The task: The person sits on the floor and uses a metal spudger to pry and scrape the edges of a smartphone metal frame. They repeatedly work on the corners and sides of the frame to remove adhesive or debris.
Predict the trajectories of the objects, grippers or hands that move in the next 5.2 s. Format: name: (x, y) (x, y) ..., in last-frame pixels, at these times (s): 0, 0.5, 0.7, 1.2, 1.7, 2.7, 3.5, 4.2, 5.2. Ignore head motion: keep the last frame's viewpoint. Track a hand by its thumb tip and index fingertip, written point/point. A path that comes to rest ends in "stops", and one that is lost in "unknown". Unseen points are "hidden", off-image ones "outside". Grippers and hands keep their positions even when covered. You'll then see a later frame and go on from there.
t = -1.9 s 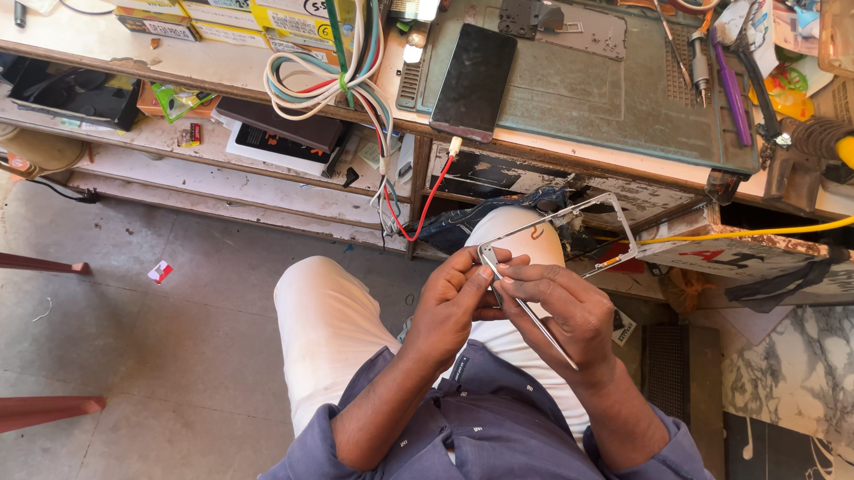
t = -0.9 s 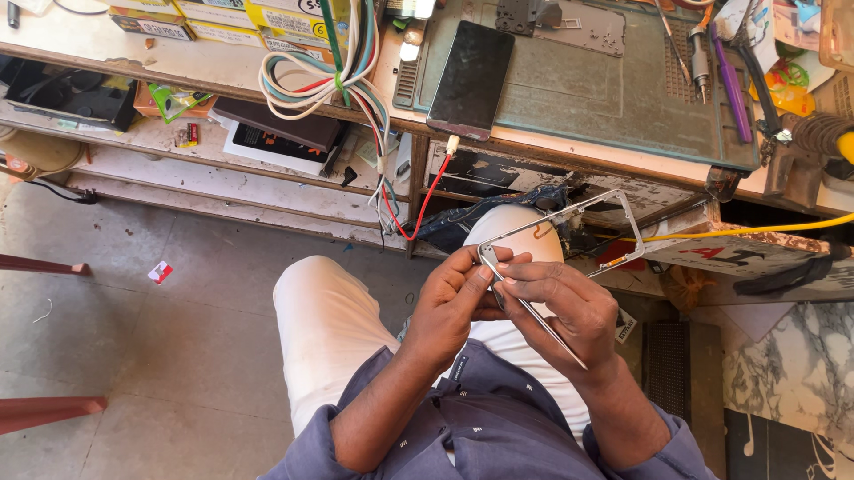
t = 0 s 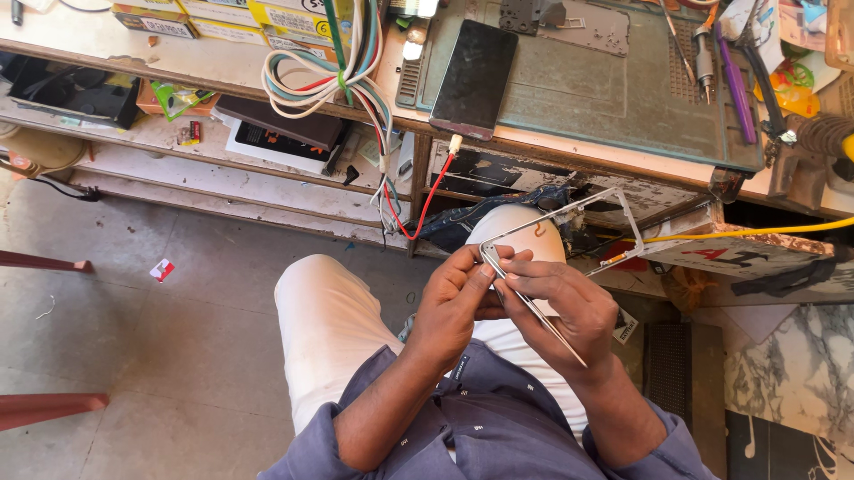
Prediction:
smartphone metal frame: (562, 247) (562, 248) (560, 247) (564, 251) (564, 251) (566, 253) (566, 255) (568, 258) (569, 263)
metal tweezers-like spudger: (538, 313) (539, 316) (536, 315) (534, 316) (540, 315) (544, 315) (545, 314) (547, 318) (568, 309)
right hand: (501, 286)/(513, 281) (503, 290)/(512, 283) (503, 288)/(513, 285) (501, 287)/(508, 283) (504, 290)/(513, 284) (508, 288)/(518, 282) (509, 287)/(520, 280) (510, 292)/(518, 285) (526, 289)/(544, 277)

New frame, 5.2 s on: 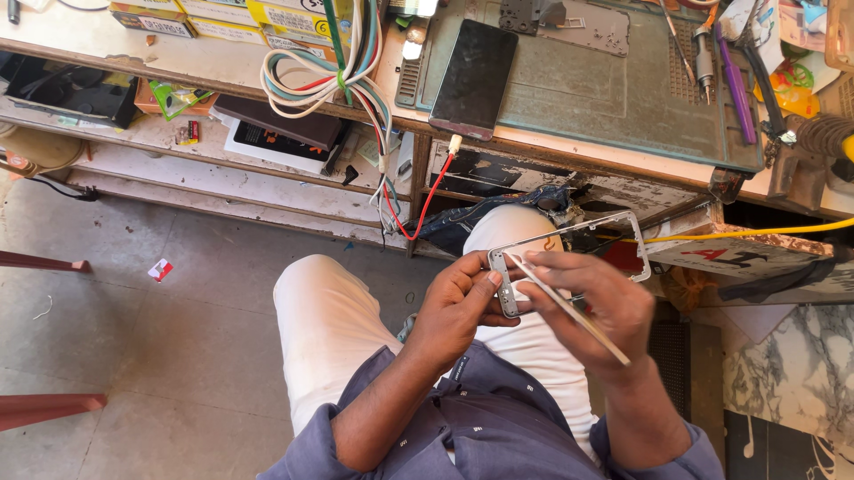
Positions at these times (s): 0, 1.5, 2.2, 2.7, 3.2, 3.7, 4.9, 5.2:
smartphone metal frame: (570, 263) (558, 272) (564, 289) stops
metal tweezers-like spudger: (568, 309) (520, 270) (521, 274) (541, 282) (521, 277) (541, 287) (517, 275) (517, 273)
left hand: (494, 272)/(512, 262) (494, 276)/(510, 266) (501, 283)/(519, 282) stops
right hand: (527, 289)/(545, 277) (522, 276)/(525, 261) (533, 275)/(537, 268) (534, 287)/(532, 272) (543, 285)/(533, 265) (532, 291)/(528, 276) (532, 285)/(526, 271) (533, 284)/(524, 267)

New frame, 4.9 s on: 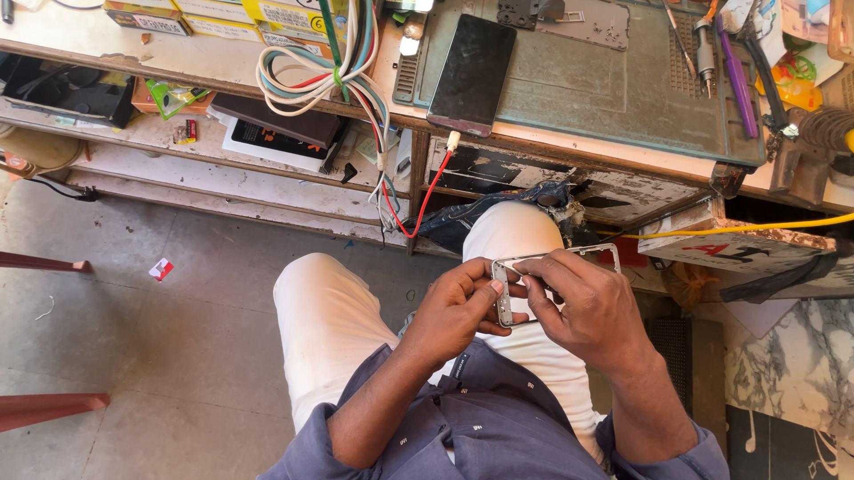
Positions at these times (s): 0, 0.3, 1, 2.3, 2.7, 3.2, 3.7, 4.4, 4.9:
smartphone metal frame: (558, 284) (559, 285) (558, 266) (539, 211) (546, 202) (462, 227) (401, 220) (391, 222) (387, 227)
metal tweezers-like spudger: (516, 272) (517, 271) hidden hidden hidden hidden hidden (556, 303) (529, 306)
left hand: (496, 280)/(514, 279) (497, 280)/(514, 279) (485, 268)/(506, 265) (461, 253)/(475, 238) (483, 272)/(502, 262) (503, 301)/(524, 282) (468, 258)/(493, 239) (462, 251)/(478, 238) (461, 249)/(471, 244)
right hand: (531, 282)/(525, 268) (532, 281)/(523, 264) (576, 268)/(568, 266) (523, 290)/(534, 287) (537, 264)/(531, 259) (522, 260)/(509, 254) (553, 245)/(546, 228) (514, 276)/(513, 250) (495, 281)/(507, 270)

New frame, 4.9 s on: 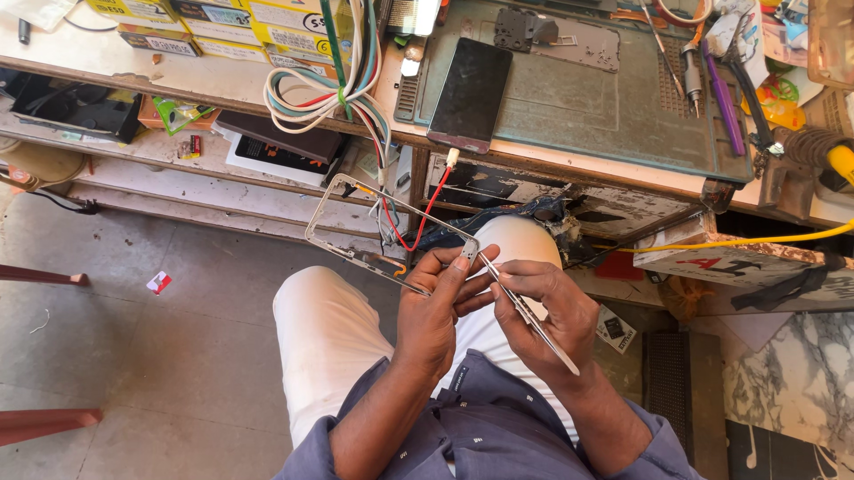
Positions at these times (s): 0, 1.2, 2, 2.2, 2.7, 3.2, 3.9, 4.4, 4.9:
smartphone metal frame: (390, 237) (384, 248) (398, 234) (404, 232) (404, 229) (404, 229) (410, 231) stops
metal tweezers-like spudger: (528, 315) (509, 319) (558, 304) (568, 301) (581, 276) (595, 271) (541, 277) stops
left hand: (461, 259)/(471, 254) (463, 267)/(470, 259) (468, 268)/(478, 265) (471, 268)/(479, 267) (467, 271)/(476, 268) (468, 272)/(477, 269) (472, 276)/(480, 270) stops
right hand: (495, 290)/(506, 279) (482, 286)/(495, 279) (512, 281)/(520, 273) (519, 283)/(530, 274) (560, 278)/(565, 229) (600, 286)/(582, 209) (536, 285)/(538, 264) (523, 290)/(521, 268) (524, 286)/(522, 267)

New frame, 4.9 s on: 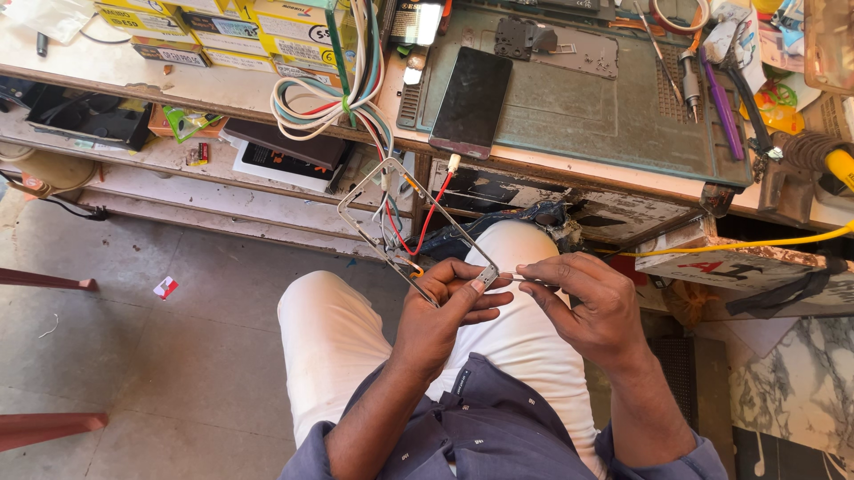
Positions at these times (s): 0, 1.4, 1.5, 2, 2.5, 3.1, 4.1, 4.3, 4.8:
smartphone metal frame: (416, 233) (439, 236) (440, 236) (443, 236) (444, 237) (457, 243) (460, 247) stops
metal tweezers-like spudger: (538, 283) (519, 296) (535, 296) (520, 296) (535, 293) (538, 301) (526, 303) (526, 304) (541, 307)
left hand: (479, 280)/(488, 275) (488, 293)/(496, 292) (488, 294)/(496, 294) (489, 297)/(496, 295) (488, 296)/(496, 295) (494, 303)/(501, 306) (491, 307)/(497, 312) stops
right hand: (526, 287)/(524, 269) (526, 297)/(533, 285) (524, 302)/(534, 287) (527, 296)/(530, 285) (534, 299)/(534, 288) (534, 311)/(534, 296) stops

